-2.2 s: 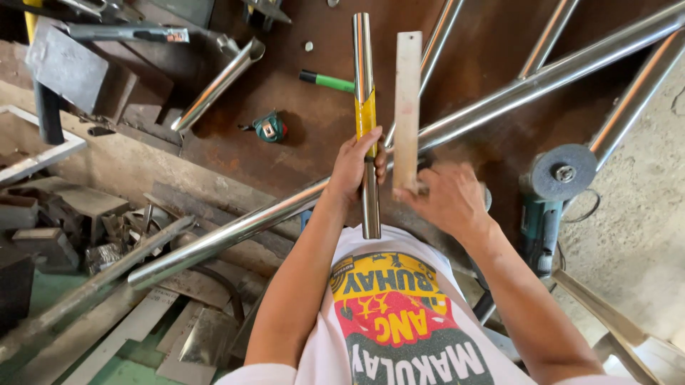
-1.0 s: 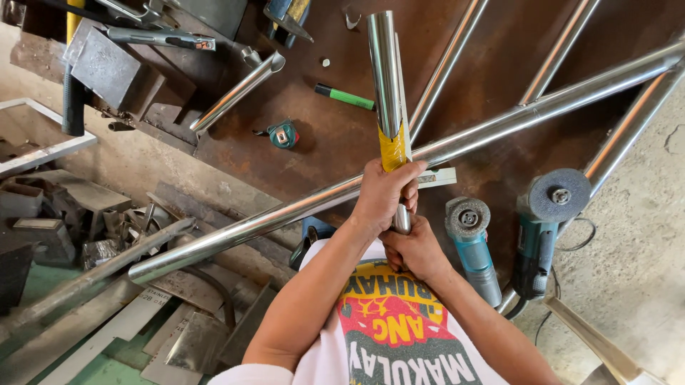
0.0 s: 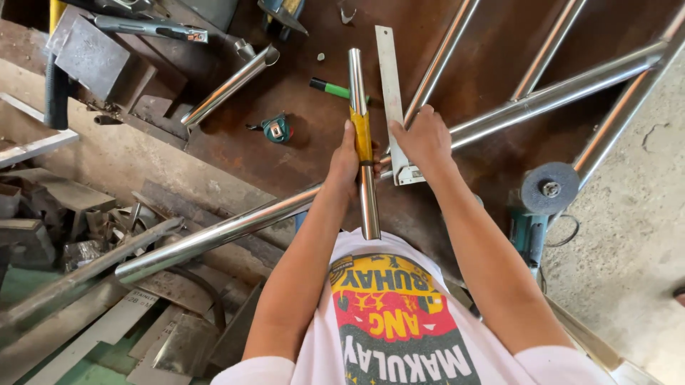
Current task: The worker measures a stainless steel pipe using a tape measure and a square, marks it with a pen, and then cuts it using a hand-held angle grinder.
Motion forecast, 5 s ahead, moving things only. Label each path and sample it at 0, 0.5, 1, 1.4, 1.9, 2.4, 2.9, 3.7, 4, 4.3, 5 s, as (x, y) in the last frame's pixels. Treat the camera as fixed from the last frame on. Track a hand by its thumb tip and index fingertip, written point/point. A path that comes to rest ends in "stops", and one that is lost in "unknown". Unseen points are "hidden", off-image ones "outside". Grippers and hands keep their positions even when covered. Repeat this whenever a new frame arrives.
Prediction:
short stainless steel pipe: (363, 144) (359, 144) (364, 138) (362, 138) (362, 138) (362, 138) (362, 138) (265, 140) (254, 120) (279, 119) (311, 102)
yellow pipe template sleeve: (362, 135) (358, 137) (362, 127) (358, 124) (358, 125) (358, 124) (358, 124) (265, 142) (255, 122) (279, 117) (310, 104)
metal try square: (393, 107) (385, 122) (384, 182) (381, 182) (382, 182) (383, 182) (383, 182) (365, 17) outside stops
green marker pen: (336, 90) (336, 90) (336, 90) (336, 90) (336, 90) (336, 90) (336, 90) (336, 90) (333, 72) (356, 113) (354, 177)
black marker cap: (318, 83) (318, 83) (318, 83) (318, 83) (318, 83) (318, 83) (318, 83) (318, 83) (320, 69) (336, 78) (327, 157)
left hand: (343, 121)/(375, 146) (344, 123)/(373, 139) (364, 116)/(372, 125) (372, 120)/(374, 130) (373, 119)/(375, 132) (373, 119)/(374, 131) (373, 120)/(374, 131) (296, 152)/(295, 158) (296, 138)/(292, 144) (314, 138)/(296, 135) (292, 116)/(322, 133)
right hand: (395, 125)/(422, 118) (385, 147)/(407, 143) (389, 199)/(401, 202) (384, 195)/(398, 202) (386, 195)/(397, 202) (387, 195)/(398, 202) (387, 196)/(399, 203) (379, 36)/(389, 35) (338, 97)/(348, 75) (356, 98)/(356, 99) (348, 160)/(352, 179)

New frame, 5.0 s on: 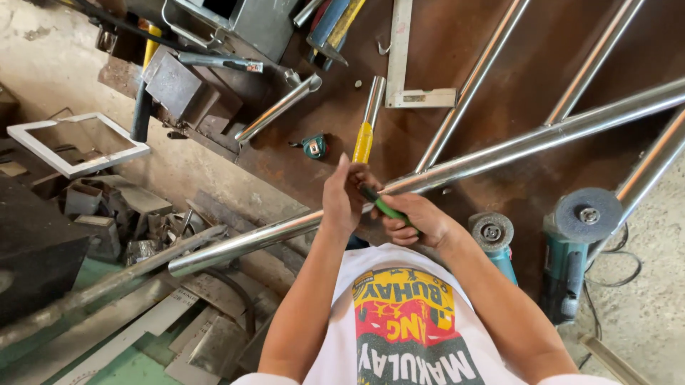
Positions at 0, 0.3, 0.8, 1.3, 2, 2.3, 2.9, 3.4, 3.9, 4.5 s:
short stainless steel pipe: (364, 144) (364, 144) (341, 142) (385, 171) (401, 205) (401, 204) (401, 205) (399, 206) (401, 207) (407, 209)
yellow pipe template sleeve: (363, 144) (363, 144) (341, 139) (383, 173) (406, 203) (407, 201) (408, 200) (403, 203) (402, 207) (406, 210)
green marker pen: (391, 211) (369, 205) (426, 195) (481, 193) (468, 195) (457, 200) (452, 201) (460, 200) (457, 197) (466, 193)
black marker cap: (367, 192) (351, 199) (385, 47) (385, 47) hidden hidden hidden hidden hidden hidden
left hand: (339, 152)/(364, 168) (317, 141)/(332, 171) (351, 163)/(331, 159) (380, 193)/(360, 183) (389, 220)/(384, 199) (384, 206)/(389, 198) (383, 206)/(389, 200) (385, 219)/(384, 201) (385, 226)/(382, 203) (391, 231)/(384, 209)
right hand: (386, 194)/(389, 211) (361, 211)/(376, 217) (423, 214)/(416, 194) (455, 207)/(465, 173) (437, 197)/(443, 188) (429, 198)/(435, 196) (423, 199)/(430, 196) (431, 202)/(437, 198) stops

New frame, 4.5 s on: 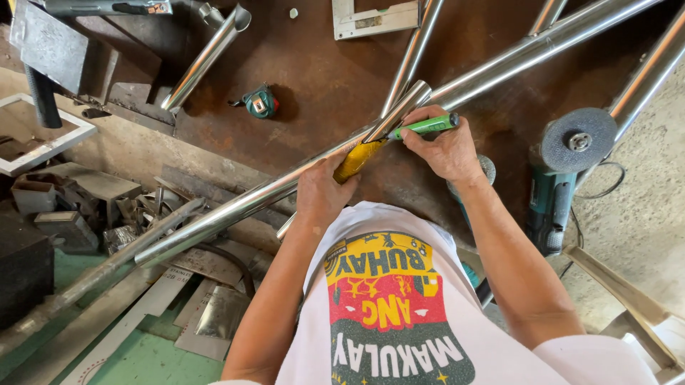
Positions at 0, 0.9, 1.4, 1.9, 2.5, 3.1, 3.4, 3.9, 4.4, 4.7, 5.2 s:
short stainless steel pipe: (358, 158) (361, 159) (363, 159) (367, 163) (370, 165) stops
yellow pipe template sleeve: (358, 159) (362, 159) (364, 159) (368, 162) (371, 166) stops
green marker pen: (426, 126) (427, 126) (427, 127) (429, 130) (430, 132) (427, 131) (428, 131) (427, 132) (425, 136) (423, 141) (422, 142)
left hand: (358, 180)/(346, 157) (361, 182)/(352, 160) (361, 183)/(352, 166) (364, 182)/(361, 178) (363, 178)/(367, 182) (367, 181)/(359, 186) (363, 178)/(360, 189) (362, 176)/(364, 191) (361, 174)/(357, 190) stops

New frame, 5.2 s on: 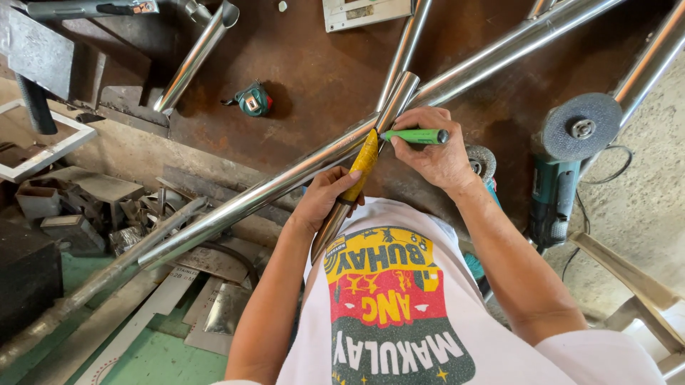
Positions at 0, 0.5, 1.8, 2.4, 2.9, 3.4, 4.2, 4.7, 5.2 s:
short stainless steel pipe: (364, 165) (363, 165) (304, 117) stops
yellow pipe template sleeve: (362, 166) (361, 167) (301, 116) stops
green marker pen: (417, 136) (424, 144) (460, 87) (405, 77) outside (343, 32) (281, 197) (229, 60) (234, 37)
black marker cap: hidden hidden outside outside outside (282, 15) hidden hidden (210, 59)
left hand: (357, 172)/(355, 184) (353, 166)/(357, 186) (352, 89)/(349, 85) outside outside (304, 25)/outside (239, 154)/(267, 182) (202, 54)/(202, 69) (385, 139)/(385, 136)
right hand: (390, 140)/(396, 133) (396, 150)/(399, 138) (466, 98)/(470, 85) (406, 91)/(409, 70) (389, 4)/outside (345, 46)/(339, 20) (289, 201)/(291, 183) (418, 128)/(427, 134) (410, 134)/(415, 140)

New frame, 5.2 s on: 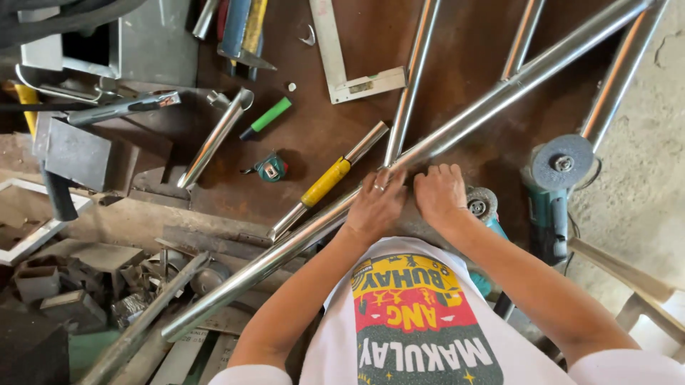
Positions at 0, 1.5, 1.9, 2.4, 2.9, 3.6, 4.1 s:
short stainless steel pipe: (327, 181) (327, 181) (327, 181) (327, 181) (327, 181) (320, 171) (267, 84)
yellow pipe template sleeve: (326, 182) (326, 182) (326, 182) (326, 182) (326, 182) (322, 168) (280, 141)
teal tape measure: (271, 168) (271, 168) (271, 168) (254, 162) (235, 167) stops
notched steel pipe piece: (215, 139) (215, 139) (215, 139) (215, 139) (209, 136) (141, 130) (141, 130)
shiny steel pipe offcut: (218, 101) (220, 89) (287, 131) (280, 134) stops
thin curved metal scrap: (308, 37) (303, 62) (308, 120) (299, 123) stops
left hand: (402, 189)/(402, 187) (254, 110)/(251, 103) (308, 133)/(305, 127) (280, 167)/(259, 147) (234, 136)/(227, 117) (321, 186)/(306, 173) (344, 124)/(317, 115)
right hand: (421, 182)/(425, 186) (315, 75)/(319, 69) (324, 120)/(320, 117) (331, 108)/(328, 94) (378, 113)/(376, 103) (359, 150)/(360, 140) (317, 211)/(325, 202)

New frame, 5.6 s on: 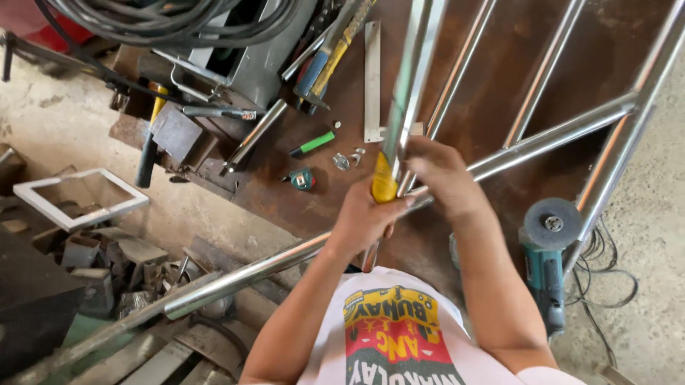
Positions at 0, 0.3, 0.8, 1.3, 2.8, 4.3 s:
short stainless steel pipe: (398, 134) (430, 139) (463, 116) hidden (389, 226) (477, 160)
yellow pipe template sleeve: (383, 182) (404, 194) (418, 204) (320, 200) (260, 159) (260, 159)
teal angle grinder with small worn disc: (456, 257) (456, 257) (456, 257) (456, 257) (489, 332) (610, 59)
left hand: (412, 205)/(394, 203) (416, 215)/(403, 208) (417, 224)/(401, 215) (330, 220)/(316, 212) (376, 252)/(358, 261) (449, 217)/(431, 221)
right hand: (409, 162)/(393, 146) (389, 149)/(401, 161) (418, 129)/(429, 142) unknown

